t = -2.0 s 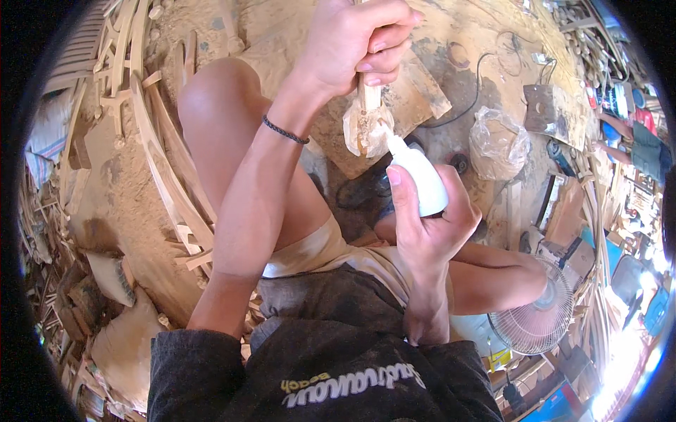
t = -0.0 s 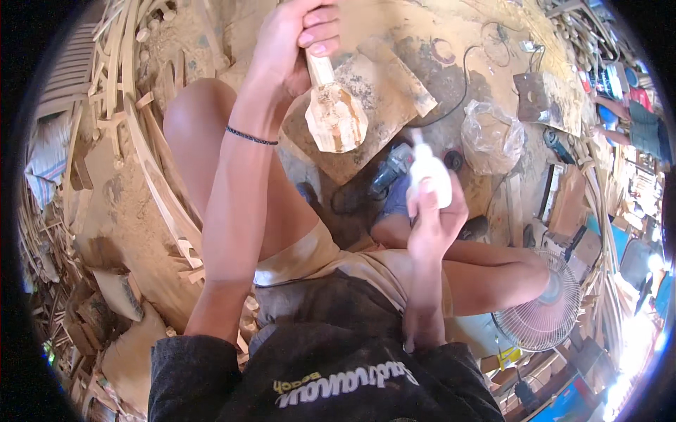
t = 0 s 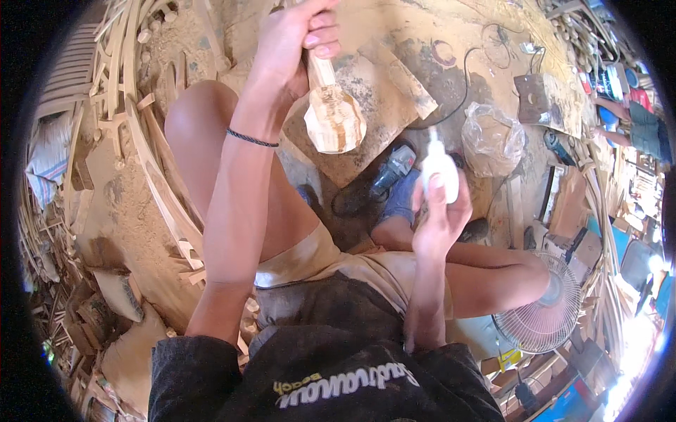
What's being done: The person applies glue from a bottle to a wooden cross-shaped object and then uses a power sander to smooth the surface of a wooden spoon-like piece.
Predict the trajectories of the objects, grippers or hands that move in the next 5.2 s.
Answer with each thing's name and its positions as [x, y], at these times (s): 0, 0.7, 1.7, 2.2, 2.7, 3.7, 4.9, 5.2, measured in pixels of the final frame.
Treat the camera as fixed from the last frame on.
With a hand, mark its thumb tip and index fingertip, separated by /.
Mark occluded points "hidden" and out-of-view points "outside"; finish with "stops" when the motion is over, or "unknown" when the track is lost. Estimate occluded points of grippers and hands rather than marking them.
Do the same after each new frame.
wooden sword with rounded pommel: [325, 83] [324, 91] [327, 67] [346, 40] [385, 49] [396, 49] [347, 47] [363, 51]
white glue bottle: [439, 174] [436, 157] [431, 158] [431, 158] [431, 158] hidden [477, 135] [480, 214]
left hand: [331, 0]/[312, 14] [332, 61]/[331, 69] [349, 21]/[336, 38] outside outside outside/[366, 6] [332, 5]/[350, 7] outside/[361, 5]
right hand: [435, 174]/[428, 170] [443, 166]/[446, 166] [466, 141]/[471, 141] [509, 104]/[513, 103] [494, 137]/[524, 115] [398, 210]/[446, 133] [464, 132]/[465, 127] [418, 179]/[459, 157]

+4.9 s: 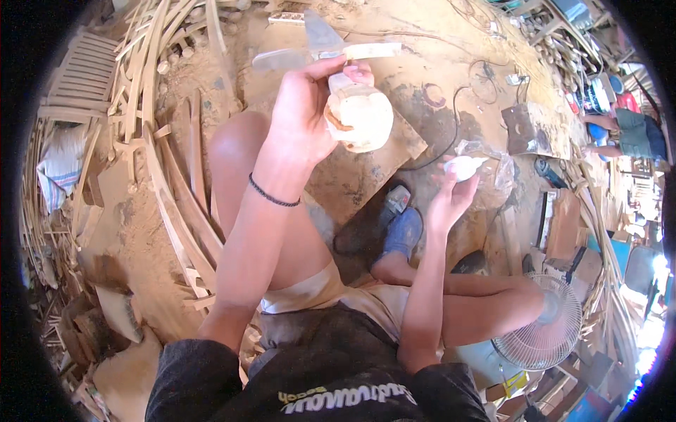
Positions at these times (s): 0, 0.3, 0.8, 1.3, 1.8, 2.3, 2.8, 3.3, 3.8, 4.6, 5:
wooden sword with rounded pommel: [352, 97] [364, 100] [361, 98] [356, 101] [354, 102] [351, 101] [353, 108] [345, 106] [339, 114] [318, 117] [323, 122]
white glue bottle: [463, 168] [430, 198] [398, 193] [429, 195] [441, 194] [451, 187] [471, 158] [443, 201] stops
angle grinder with sanding disc: [394, 204] [394, 204] [394, 204] [394, 204] [394, 204] [394, 204] [394, 204] [394, 204] [399, 205] [424, 239] [448, 240]
left hand: [340, 61]/[354, 63] [352, 56]/[362, 61] [343, 55]/[360, 62] [341, 55]/[359, 61] [340, 57]/[354, 62] [342, 58]/[355, 62] [331, 51]/[370, 80] [361, 120]/[366, 119] [356, 132]/[356, 130] [335, 128]/[336, 142] [329, 140]/[344, 158]
right hand: [455, 168]/[456, 163] [405, 200]/[437, 181] [385, 193]/[423, 179] [405, 191]/[439, 181] [407, 190]/[441, 174] [418, 184]/[442, 171] [468, 165]/[466, 162] [439, 203]/[449, 203] [374, 214]/[402, 217] [414, 228]/[437, 217] [432, 223]/[454, 213]

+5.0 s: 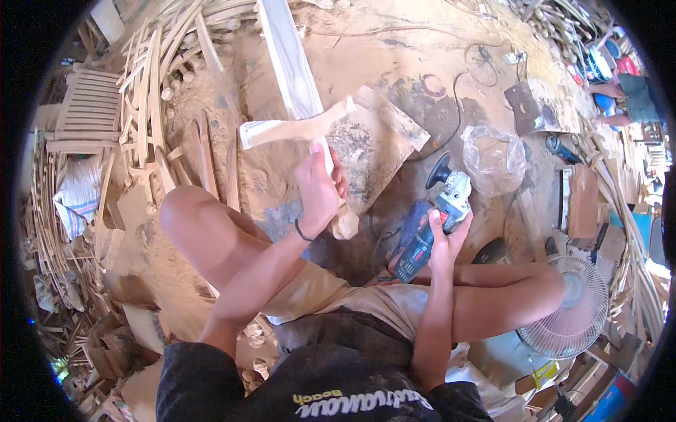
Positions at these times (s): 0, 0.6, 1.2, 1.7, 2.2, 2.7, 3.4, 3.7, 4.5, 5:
wooden sword with rounded pommel: [311, 128] [330, 130] [327, 128] [346, 137] [339, 124] [345, 126] [345, 123] [344, 121] [345, 122] [332, 139]
angle grinder with sanding disc: [433, 219] [499, 231] [442, 205] [439, 207] [439, 211] [434, 211] [443, 212] [432, 209] [435, 208] [438, 210]
left hand: [318, 144]/[336, 158] [345, 129]/[342, 140] [340, 126]/[340, 129] [344, 133]/[348, 134] [340, 126]/[346, 126] [351, 125]/[354, 126] [354, 124]/[355, 124] [355, 123]/[358, 122] [357, 125]/[358, 126] [358, 142]/[351, 146]
right hand: [434, 211]/[458, 199] [419, 208]/[445, 204] [385, 206]/[419, 186] [384, 213]/[416, 195] [385, 212]/[417, 195] [384, 211]/[415, 193] [388, 209]/[421, 192] [380, 207]/[412, 191] [383, 205]/[414, 190] [387, 205]/[416, 190]

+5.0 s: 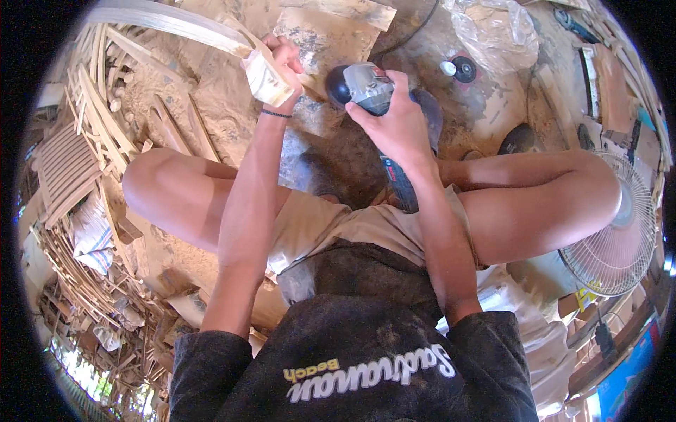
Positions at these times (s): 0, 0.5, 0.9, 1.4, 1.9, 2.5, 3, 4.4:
wooden sword with rounded pommel: [257, 58] [230, 56] [221, 58] [224, 54] [228, 46] [236, 37] [225, 36] [130, 113]
angle grinder with sanding disc: [372, 97] [374, 96] [368, 99] [370, 102] [378, 100] [374, 105] [391, 101] [348, 134]
left hand: [291, 47]/[285, 54] [268, 43]/[266, 51] [265, 45]/[259, 58] [267, 43]/[261, 54] [260, 38]/[261, 45] [265, 35]/[265, 39] [259, 31]/[256, 37] [139, 82]/[144, 92]
right hand: [352, 107]/[390, 77] [354, 105]/[396, 76] [348, 109]/[389, 80] [352, 112]/[393, 81] [359, 110]/[402, 79] [355, 117]/[394, 84] [373, 112]/[415, 85] [328, 180]/[388, 92]

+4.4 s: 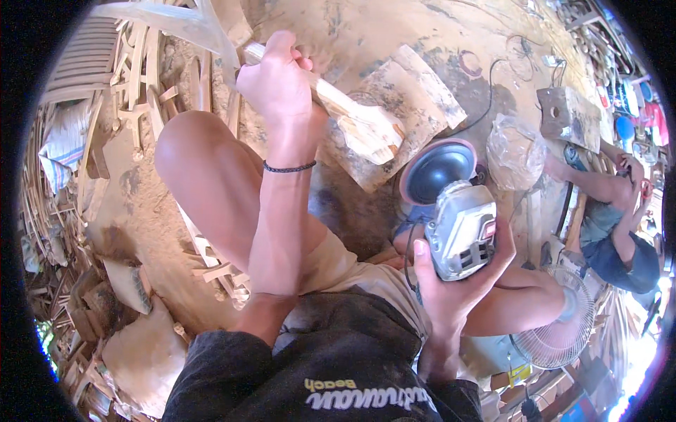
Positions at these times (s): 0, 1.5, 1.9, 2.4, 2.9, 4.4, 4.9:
wooden sword with rounded pommel: [251, 55] [245, 49] [244, 49] [297, 91] [305, 91] [288, 95] [286, 100]
angle grinder with sanding disc: [458, 224] [455, 213] [442, 209] [471, 224] [468, 218] [445, 209] [434, 194]
left hand: [287, 35]/[285, 50] [292, 36]/[274, 64] [295, 36]/[273, 62] [292, 40]/[267, 64] [301, 45]/[277, 63] [293, 52]/[268, 73] [289, 55]/[264, 77]
right hand: [418, 244]/[499, 216] [426, 242]/[496, 184] [422, 241]/[481, 184] [434, 244]/[512, 206] [428, 238]/[504, 197] [409, 243]/[486, 183] [406, 234]/[470, 164]

